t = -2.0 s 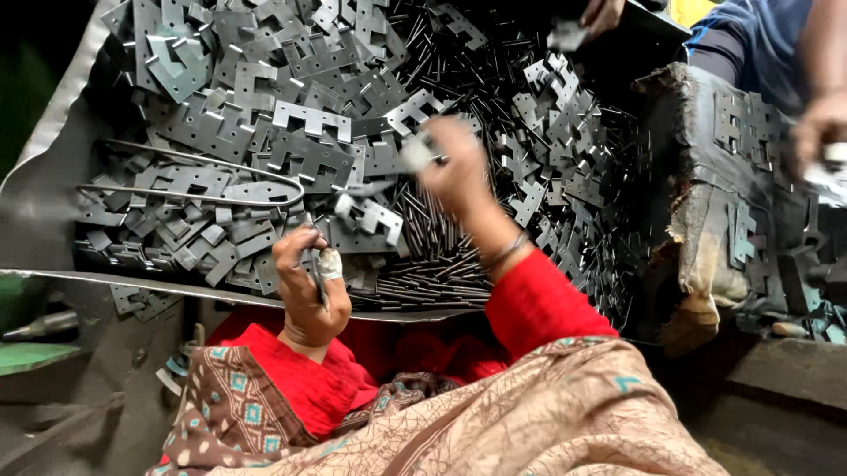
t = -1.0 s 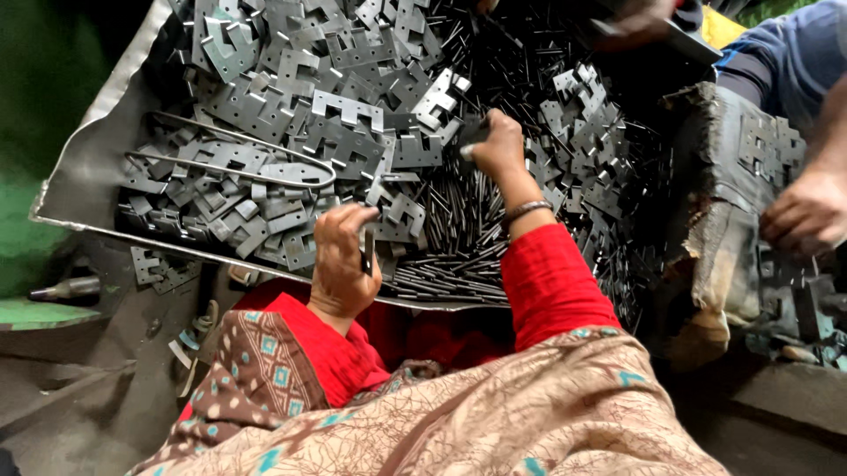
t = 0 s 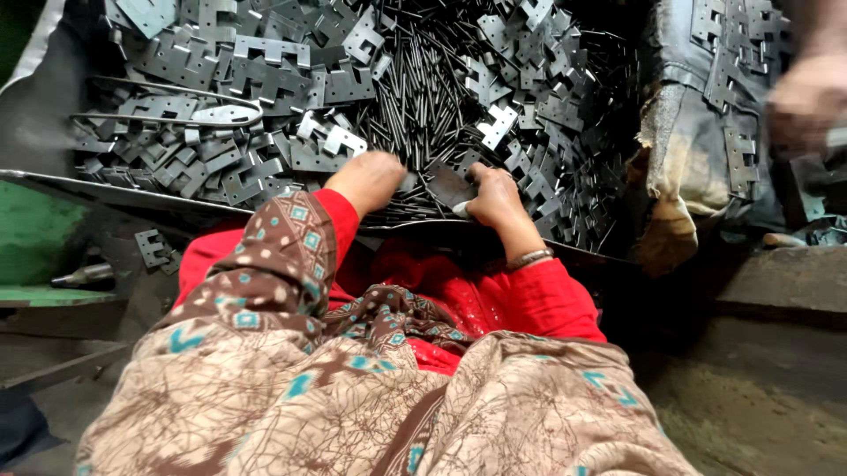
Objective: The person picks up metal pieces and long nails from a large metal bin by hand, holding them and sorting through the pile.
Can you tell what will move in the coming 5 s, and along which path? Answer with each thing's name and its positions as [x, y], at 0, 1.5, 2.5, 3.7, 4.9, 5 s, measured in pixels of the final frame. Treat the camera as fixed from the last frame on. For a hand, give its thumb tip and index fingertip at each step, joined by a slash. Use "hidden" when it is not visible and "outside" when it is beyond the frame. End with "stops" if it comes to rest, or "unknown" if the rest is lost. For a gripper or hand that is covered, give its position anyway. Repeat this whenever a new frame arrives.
notched steel hinge leaf: [405, 181] [443, 196] [764, 139] [764, 139] hidden hidden
notched steel hinge leaf: [450, 185] [451, 208] [770, 144] [770, 144] hidden hidden
notched steel hinge leaf: [344, 141] [344, 141] [344, 141] [342, 128] [481, 163] [519, 146]
notched steel hinge leaf: hidden hidden [485, 178] [432, 160] [495, 159] [534, 142]
left hand: [385, 178]/[389, 178] [444, 176]/[445, 164] [346, 138]/[351, 125] [355, 148]/[364, 125] [448, 196]/[441, 151] [403, 165]/[393, 115]
right hand: [463, 207]/[472, 177] [450, 228]/[448, 197] [584, 144]/[592, 121] [434, 195]/[436, 161] [505, 180]/[507, 146] [546, 169]/[546, 137]

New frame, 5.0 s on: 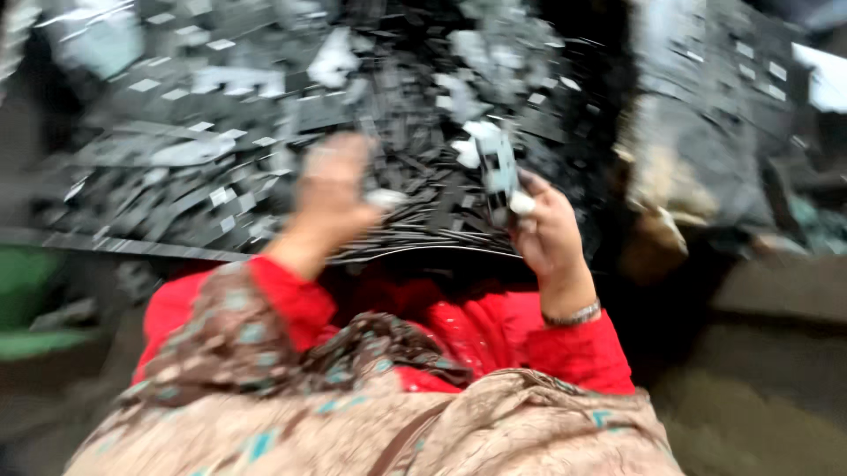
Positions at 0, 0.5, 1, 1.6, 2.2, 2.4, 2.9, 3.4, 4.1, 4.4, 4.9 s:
notched steel hinge leaf: [491, 175] [733, 122] [724, 146] [724, 146] hidden hidden hidden hidden hidden hidden hidden
notched steel hinge leaf: [503, 172] [738, 123] [731, 148] [731, 148] hidden hidden hidden hidden hidden hidden hidden
notched steel hinge leaf: hidden hidden [394, 155] [361, 154] [427, 205] [447, 186] [756, 119] [727, 146] [727, 146] [727, 146] hidden
notched steel hinge leaf: hidden [447, 208] [447, 208] [510, 180] [439, 204] [455, 181] [759, 122] [736, 149] [736, 149] [736, 149] hidden
left hand: [383, 198]/[370, 150] [324, 148]/[331, 135] [350, 144]/[349, 126] [350, 170]/[347, 157] [426, 190]/[441, 181] [445, 194]/[449, 177] [334, 191]/[319, 169] [347, 209]/[338, 181] [354, 181]/[354, 162] [388, 227]/[384, 209] [387, 225]/[383, 204]
right hand: [519, 194]/[517, 163] [726, 168]/[756, 135] [452, 217]/[449, 161] [535, 198]/[538, 184] [457, 226]/[459, 189] [466, 217]/[468, 180] [754, 155]/[778, 119] [549, 236]/[556, 194] [560, 248]/[592, 184] [587, 232]/[598, 181] [584, 216]/[615, 177]

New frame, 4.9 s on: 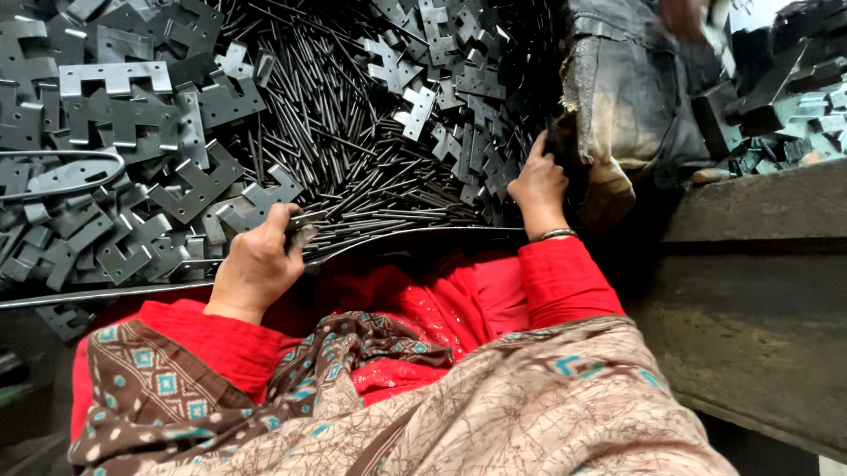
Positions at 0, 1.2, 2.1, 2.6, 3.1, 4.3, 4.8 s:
notched steel hinge leaf: hidden hidden hidden hidden [327, 208] [638, 102] [638, 102]
notched steel hinge leaf: hidden hidden [426, 158] [415, 169] [363, 205] [646, 104] [646, 104]
notched steel hinge leaf: hidden hidden hidden hidden hidden [165, 150] [282, 161]
left hand: [306, 232]/[296, 210] [306, 224]/[299, 203] [265, 237]/[270, 230] [280, 247]/[290, 240] [302, 211]/[310, 186] [195, 156]/[180, 152] [257, 160]/[265, 157]
right hand: [522, 179]/[547, 134] [530, 172]/[536, 158] [435, 180]/[444, 142] [434, 192]/[429, 174] [379, 222]/[369, 181] [428, 185]/[426, 105] [448, 183]/[444, 160]

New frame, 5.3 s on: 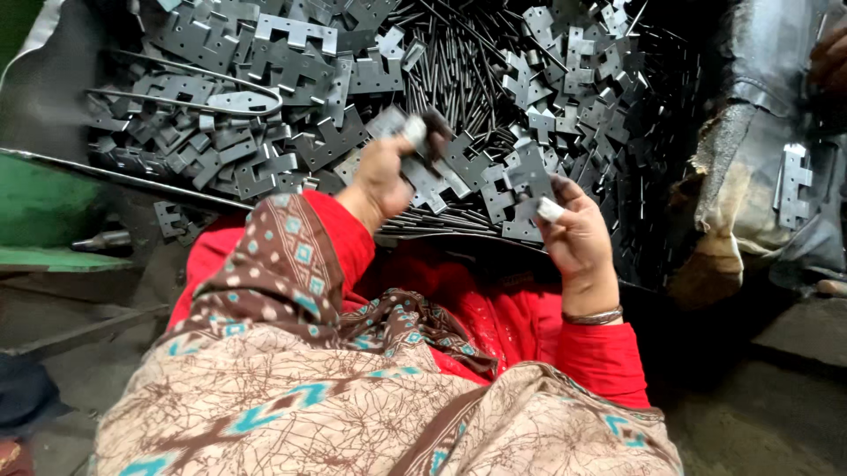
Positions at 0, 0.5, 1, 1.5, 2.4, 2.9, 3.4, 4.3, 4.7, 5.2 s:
notched steel hinge leaf: [394, 130] [504, 176] [780, 134] [739, 152] stops
notched steel hinge leaf: [532, 178] [523, 174] [796, 137] [750, 154] stops
notched steel hinge leaf: hidden hidden hidden [420, 90] [221, 54] [348, 154] [477, 162] [836, 136] [800, 165] [800, 165]
notched steel hinge leaf: hidden hidden hidden hidden [368, 114] [451, 144] [494, 161] [838, 139] [809, 168] [809, 168]
notched steel hinge leaf: hidden hidden hidden hidden hidden hidden hidden [368, 64] [311, 58] [409, 185]
notched steel hinge leaf: [429, 188] [429, 188] [429, 188] [429, 188] [429, 188] [429, 188] [429, 188] [429, 188] [429, 188] [463, 187]
left hand: [416, 129]/[430, 116] [478, 180]/[495, 169] [373, 152]/[366, 130] [407, 105]/[412, 98] [270, 92]/[208, 13] [351, 125]/[363, 123] [459, 166]/[445, 120] [352, 85]/[342, 72] [360, 90]/[355, 49] [389, 186]/[391, 185]
right hand: [546, 204]/[550, 175] [546, 200]/[548, 166] [745, 154]/[782, 118] [536, 193]/[543, 183] [392, 137]/[386, 124] [456, 174]/[455, 151] [497, 195]/[505, 157] [822, 175]/[835, 154] [521, 183]/[505, 143] [470, 195]/[460, 181]

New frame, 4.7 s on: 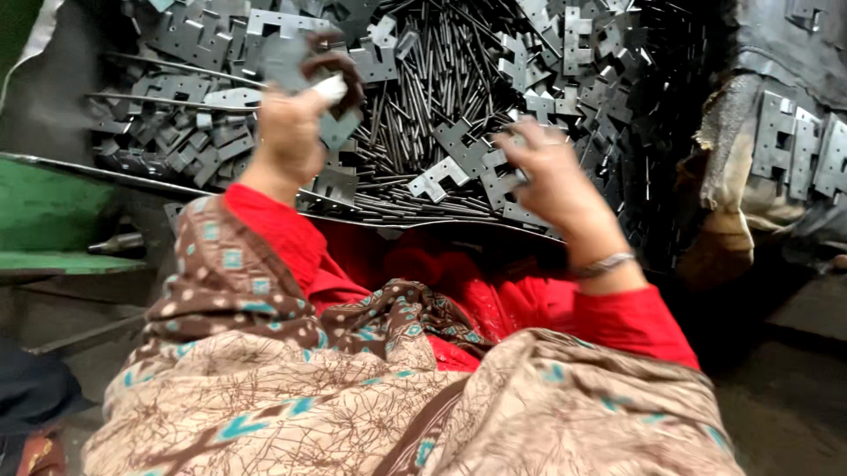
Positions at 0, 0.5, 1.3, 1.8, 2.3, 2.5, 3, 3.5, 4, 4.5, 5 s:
notched steel hinge leaf: [294, 63] [407, 184] [436, 185] [681, 119] [721, 120] [738, 120] [783, 121] hidden hidden hidden hidden
notched steel hinge leaf: [438, 178] [463, 185] [445, 189] [693, 119] [732, 121] [749, 122] [794, 124] hidden hidden hidden hidden
notched steel hinge leaf: hidden hidden hidden hidden hidden hidden hidden hidden [380, 35] [425, 104] [442, 183]
notched steel hinge leaf: hidden hidden hidden [520, 125] [520, 125] [520, 125] [467, 139] [542, 179] [520, 176] [518, 182] [504, 176]
left hand: [346, 95]/[338, 52] [386, 187]/[389, 185] [426, 155]/[455, 157] [309, 150]/[309, 138] [352, 89]/[367, 105] [327, 79]/[357, 107] [391, 152]/[380, 146] [409, 154]/[406, 136] [401, 72]/[402, 43] [400, 114]/[415, 102] [463, 164]/[472, 156]
right hand: [521, 181]/[502, 141] [469, 195]/[458, 180] [449, 210]/[444, 163] [691, 154]/[713, 111] [817, 98]/[843, 53] [794, 101]/[838, 51] [480, 162]/[481, 137] [531, 187]/[540, 163] [519, 184]/[533, 159] [530, 179]/[544, 159] [519, 183]/[529, 129]

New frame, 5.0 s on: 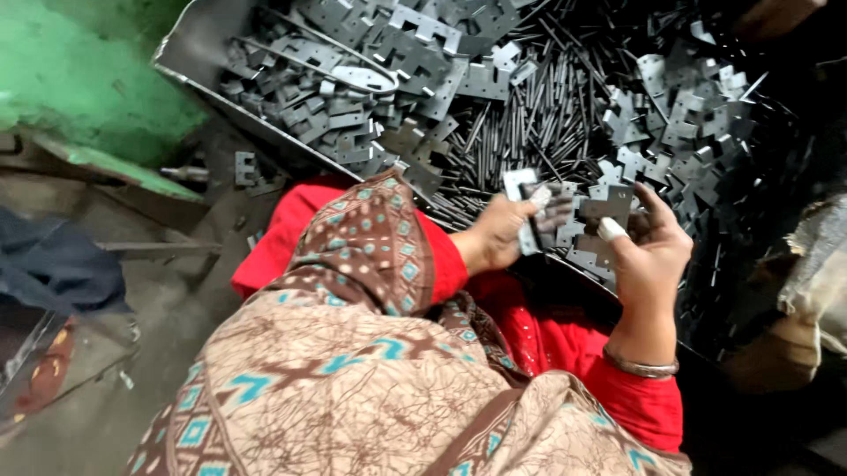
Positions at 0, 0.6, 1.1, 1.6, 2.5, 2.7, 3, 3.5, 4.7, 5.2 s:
notched steel hinge leaf: [525, 209] [677, 217] outside outside hidden hidden hidden hidden hidden hidden
notched steel hinge leaf: [606, 218] [703, 216] outside outside hidden hidden hidden hidden hidden hidden
notched steel hinge leaf: hidden hidden hidden hidden hidden [536, 94] [578, 226] [730, 216] outside outside
notched steel hinge leaf: hidden hidden hidden [608, 206] [644, 237] [678, 250] [618, 212] [749, 221] outside outside
notched steel hinge leaf: hidden hidden hidden hidden [546, 197] [546, 197] [546, 197] [546, 197] [547, 206] [537, 164]
notched steel hinge leaf: hidden hidden hidden hidden hidden hidden hidden hidden [634, 194] [707, 230]
left hand: [549, 198]/[561, 193] [455, 153]/[436, 135] [424, 143]/[408, 123] [532, 152]/[525, 148] [544, 150]/[550, 148] [556, 108]/[559, 106] [592, 190]/[619, 202] [530, 197]/[579, 179] [526, 202]/[527, 201] [510, 173]/[518, 163]
right hand: [605, 230]/[629, 184] [698, 245]/[721, 208] [846, 249]/outside [618, 233]/[633, 213] [657, 242]/[679, 231] [700, 236]/[708, 227] [621, 231]/[660, 193] [748, 246]/[791, 211] [609, 232]/[620, 201] [721, 235]/[735, 211]

